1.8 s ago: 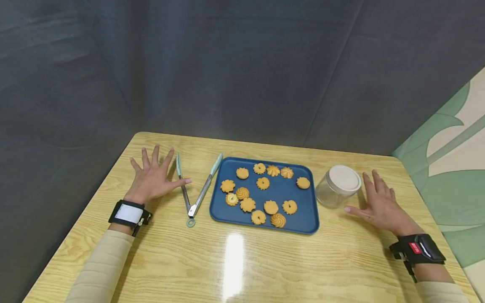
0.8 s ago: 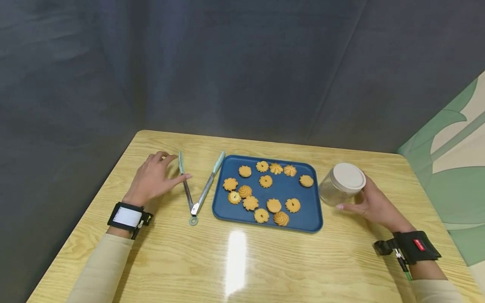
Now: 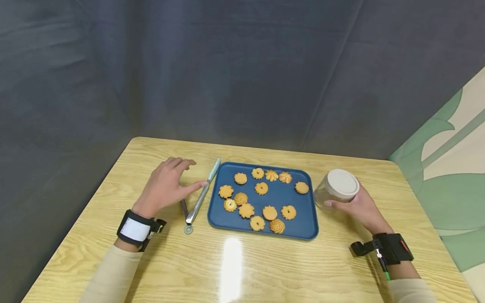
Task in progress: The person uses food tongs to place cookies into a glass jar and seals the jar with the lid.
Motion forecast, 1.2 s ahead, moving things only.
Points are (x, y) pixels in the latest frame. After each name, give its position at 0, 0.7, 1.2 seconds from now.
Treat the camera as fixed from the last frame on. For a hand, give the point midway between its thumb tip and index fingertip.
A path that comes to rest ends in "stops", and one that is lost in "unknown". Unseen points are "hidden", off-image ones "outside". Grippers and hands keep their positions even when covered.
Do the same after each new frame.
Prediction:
clear glass jar: (333, 193) (337, 188) (320, 197)
white round jar lid: (343, 183) (349, 178) (328, 186)
left hand: (205, 175) (215, 175) (231, 182)
right hand: (338, 189) (343, 184) (325, 193)

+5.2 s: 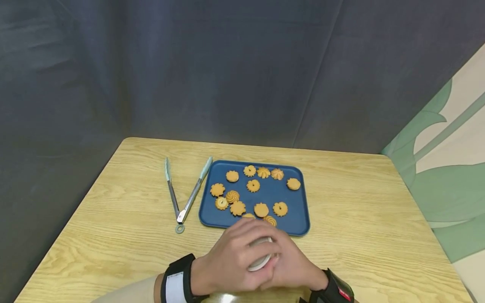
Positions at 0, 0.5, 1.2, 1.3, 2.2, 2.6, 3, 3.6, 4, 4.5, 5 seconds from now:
clear glass jar: (260, 261) (260, 276) (260, 242) (260, 241) (313, 201) (334, 190) (331, 191) stops
white round jar lid: (258, 252) (259, 271) (256, 233) (255, 233) (249, 242) (257, 257) stops
left hand: (285, 256) (280, 285) (277, 235) (276, 232) (256, 241) (259, 269) (256, 272) (254, 274) (255, 274) (261, 274) (252, 235)
right hand: (250, 252) (255, 268) (257, 244) (256, 242) (310, 198) (334, 184) (333, 182) stops

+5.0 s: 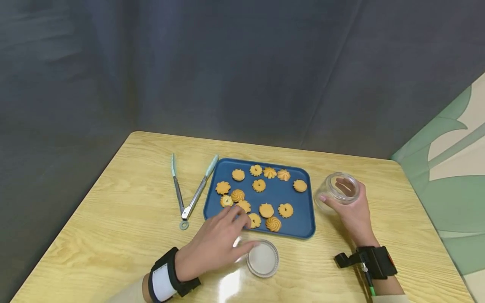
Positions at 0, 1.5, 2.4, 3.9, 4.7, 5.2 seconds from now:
metal tongs with mint tips: (189, 191) (190, 191) (181, 154) (214, 180) stops
left hand: (257, 235) (194, 174) (188, 145) (224, 183) stops

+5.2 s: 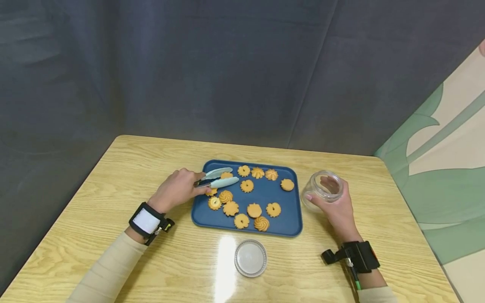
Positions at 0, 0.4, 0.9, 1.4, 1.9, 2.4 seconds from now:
metal tongs with mint tips: (202, 182) (200, 181) (200, 180) (207, 177) (219, 170) (235, 162)
round scalloped cookie: (227, 176) (226, 175) (225, 174) (235, 170) (248, 162) (265, 156)
left hand: (214, 184) (213, 185) (213, 184) (221, 178) (233, 170) (248, 164)

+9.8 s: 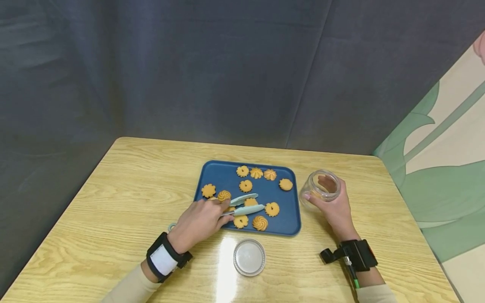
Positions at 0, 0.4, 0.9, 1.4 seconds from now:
metal tongs with mint tips: (222, 210) (220, 207) (225, 196) (234, 184)
round scalloped cookie: (251, 203) (249, 199) (255, 188) (266, 175)
left hand: (238, 210) (237, 206) (240, 196) (248, 183)

